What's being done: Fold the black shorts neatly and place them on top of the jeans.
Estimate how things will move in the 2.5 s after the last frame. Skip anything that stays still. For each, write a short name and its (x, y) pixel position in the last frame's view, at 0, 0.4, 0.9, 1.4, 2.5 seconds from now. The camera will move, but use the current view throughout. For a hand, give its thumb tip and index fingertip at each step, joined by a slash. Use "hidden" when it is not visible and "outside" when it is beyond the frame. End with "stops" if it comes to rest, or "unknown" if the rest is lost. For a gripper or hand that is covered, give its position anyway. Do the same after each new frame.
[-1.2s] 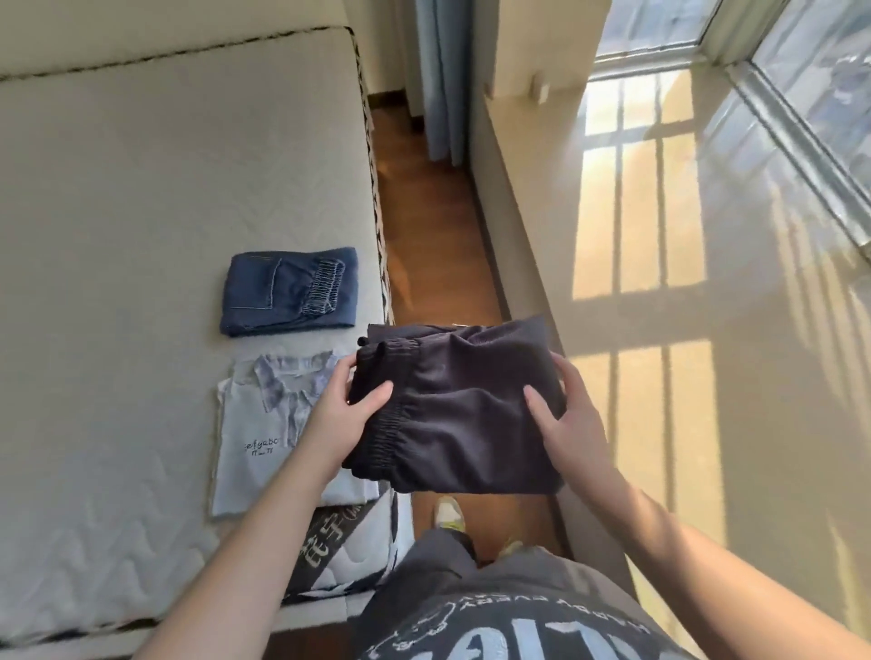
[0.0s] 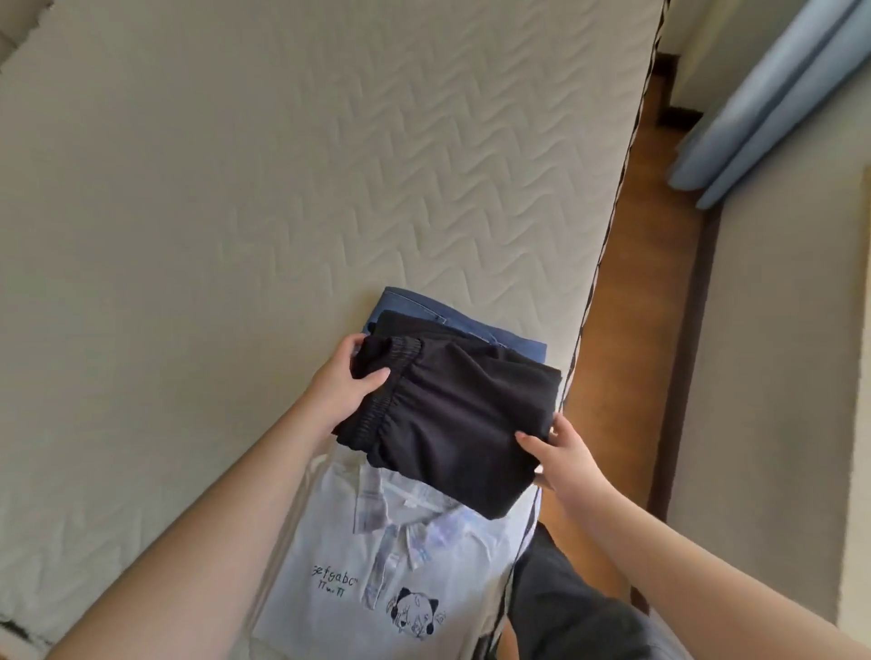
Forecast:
folded black shorts: (452, 411) (439, 376) (443, 373) (437, 362) (437, 362)
left hand: (389, 369)/(376, 341) (394, 342)/(374, 321) (392, 321)/(381, 316) (422, 347)/(428, 317) (393, 410)/(393, 379)
right hand: (516, 436)/(525, 418) (489, 386)/(502, 382) (504, 347)/(523, 350) (441, 357)/(451, 324) (453, 431)/(454, 396)

